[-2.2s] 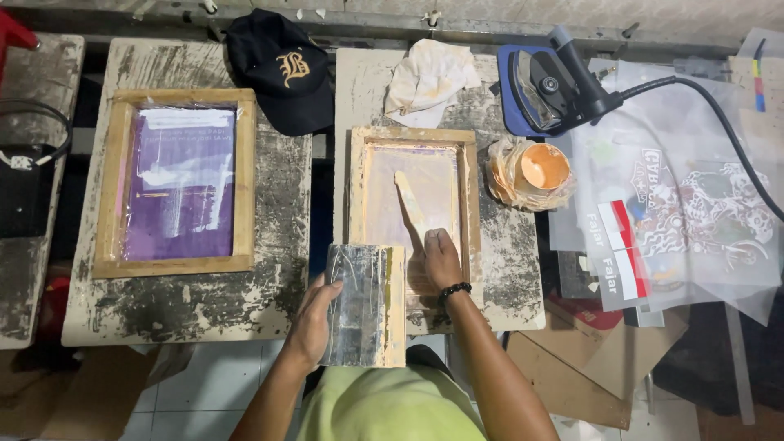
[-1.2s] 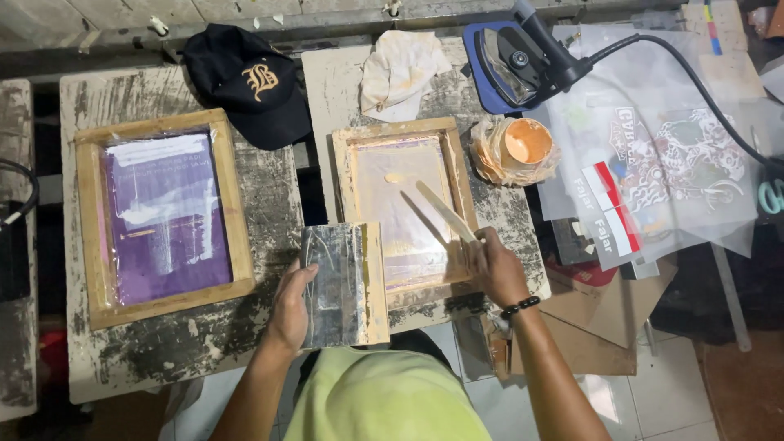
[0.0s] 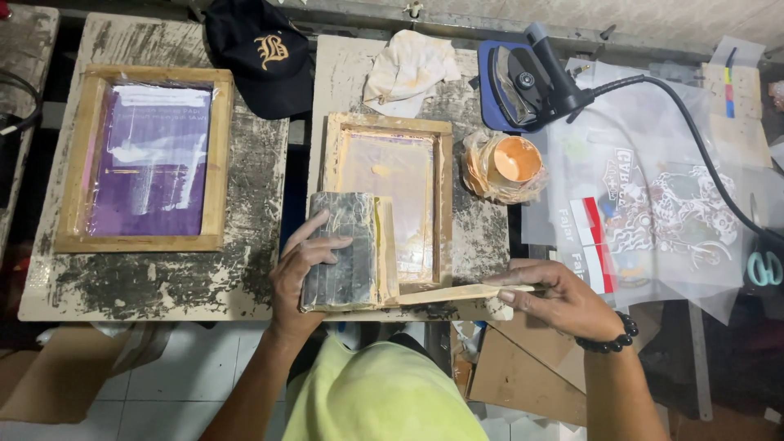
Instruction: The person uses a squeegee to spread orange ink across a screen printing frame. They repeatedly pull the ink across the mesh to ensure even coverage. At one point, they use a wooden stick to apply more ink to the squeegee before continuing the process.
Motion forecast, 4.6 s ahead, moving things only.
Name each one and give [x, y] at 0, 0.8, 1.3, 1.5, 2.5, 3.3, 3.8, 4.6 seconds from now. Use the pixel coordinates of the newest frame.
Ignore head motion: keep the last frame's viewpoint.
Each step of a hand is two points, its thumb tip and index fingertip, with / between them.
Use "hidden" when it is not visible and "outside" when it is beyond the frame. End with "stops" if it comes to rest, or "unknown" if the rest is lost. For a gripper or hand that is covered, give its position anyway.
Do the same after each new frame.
squeegee with metal handle: [350, 251] [351, 258] [352, 274] [347, 285] [273, 257] [328, 241] [388, 255] [389, 234]
wooden ink stick: [463, 293] [453, 283] [453, 242] [467, 213] [412, 205] [522, 189] [518, 180] [518, 180]
left hand: [357, 277]/[338, 266] [345, 285]/[339, 275] [343, 309]/[341, 291] [337, 302]/[331, 296] [250, 271]/[253, 261] [331, 259]/[318, 226] [399, 251]/[390, 251] [329, 258]/[326, 249]
right hand: [498, 295]/[473, 284] [492, 285]/[473, 275] [487, 251]/[473, 241] [484, 224]/[473, 222] [416, 230]/[409, 240] [516, 217]/[513, 222] [402, 309]/[402, 249] [406, 247]/[407, 232]

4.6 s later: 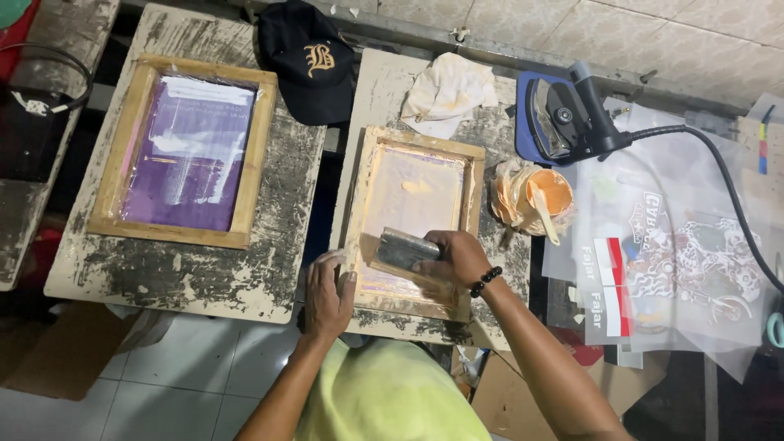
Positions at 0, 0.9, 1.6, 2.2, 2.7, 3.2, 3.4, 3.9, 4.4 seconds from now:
squeegee with metal handle: [408, 251] [412, 196] [428, 168] [430, 188] [441, 185] [443, 161] [417, 169] [412, 187] [405, 220]
right hand: [424, 266]/[426, 251] [423, 208]/[425, 181] [433, 185]/[446, 166] [459, 194]/[451, 166] [448, 193]/[452, 186] [451, 175]/[458, 158] [429, 185]/[425, 171] [423, 204]/[418, 193] [417, 231]/[407, 223]

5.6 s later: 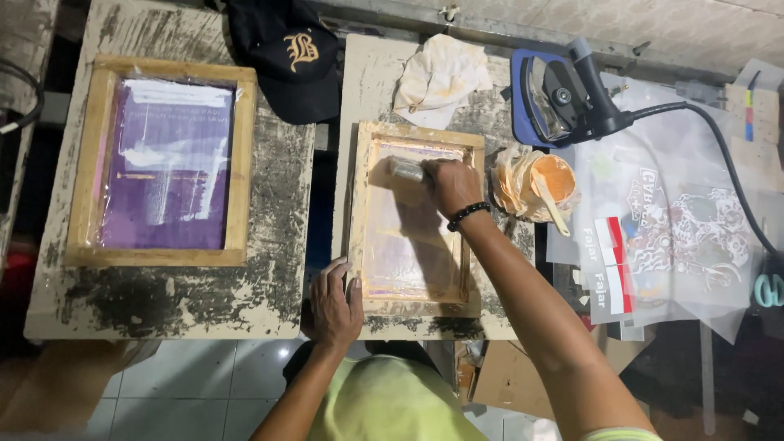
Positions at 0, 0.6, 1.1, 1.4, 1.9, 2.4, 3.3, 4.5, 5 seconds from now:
squeegee with metal handle: [416, 172] [419, 198] [417, 240] [419, 171] [420, 196] [424, 183] [409, 221] [406, 217] [424, 169]
left hand: [355, 278]/[352, 264] [356, 277]/[352, 263] [355, 276]/[352, 263] [356, 275]/[353, 262] [368, 284]/[352, 262] [370, 286]/[352, 263] [375, 285]/[353, 262] unknown
right hand: [430, 181]/[430, 181] [429, 208]/[421, 196] [433, 254]/[427, 241] [438, 184]/[437, 184] [436, 202]/[435, 210] [438, 197]/[438, 194] [418, 230]/[412, 222] [427, 222]/[423, 224] [439, 190]/[435, 174]

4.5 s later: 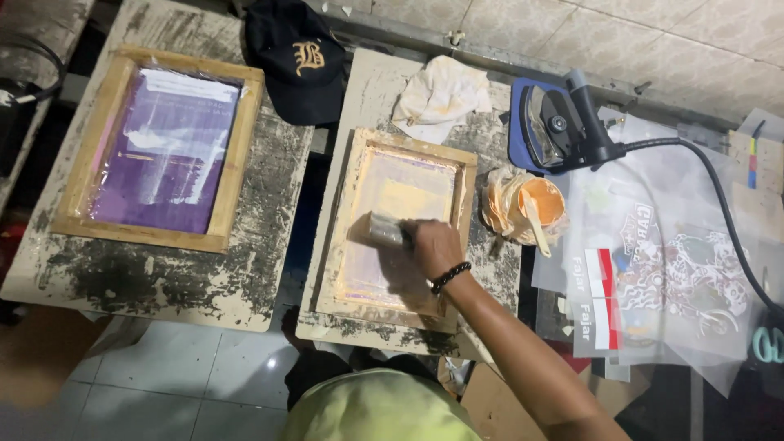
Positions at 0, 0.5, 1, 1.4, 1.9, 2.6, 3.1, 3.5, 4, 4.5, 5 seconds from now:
squeegee with metal handle: [393, 232] [415, 186] [394, 205] [396, 216] [402, 194] [404, 213] [408, 201] [390, 235] [392, 238] [404, 192] [406, 203]
right hand: [413, 238]/[409, 241] [428, 209]/[425, 192] [408, 217]/[407, 216] [408, 220]/[404, 205] [417, 193]/[409, 189] [412, 210]/[409, 213] [427, 203]/[416, 196] [400, 236]/[396, 229] [399, 251]/[395, 227] [421, 191]/[410, 183] [414, 204]/[409, 195]

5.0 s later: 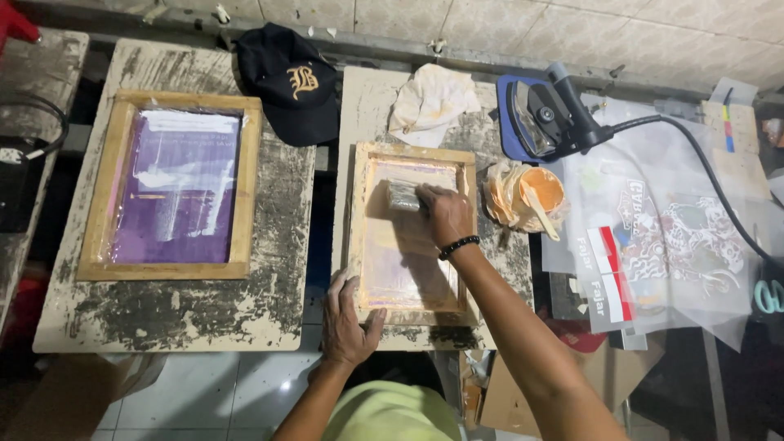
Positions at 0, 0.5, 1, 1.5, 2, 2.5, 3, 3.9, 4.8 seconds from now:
squeegee with metal handle: [413, 198] [412, 177] [409, 230] [411, 213] [400, 244] [402, 238] [401, 220] [403, 228] [407, 198]
right hand: [421, 197]/[415, 190] [432, 178]/[426, 188] [422, 234]/[418, 232] [428, 210]/[414, 207] [416, 238]/[413, 244] [411, 240]/[404, 229] [413, 234]/[419, 229] [420, 236]/[409, 226] [410, 201]/[406, 189]

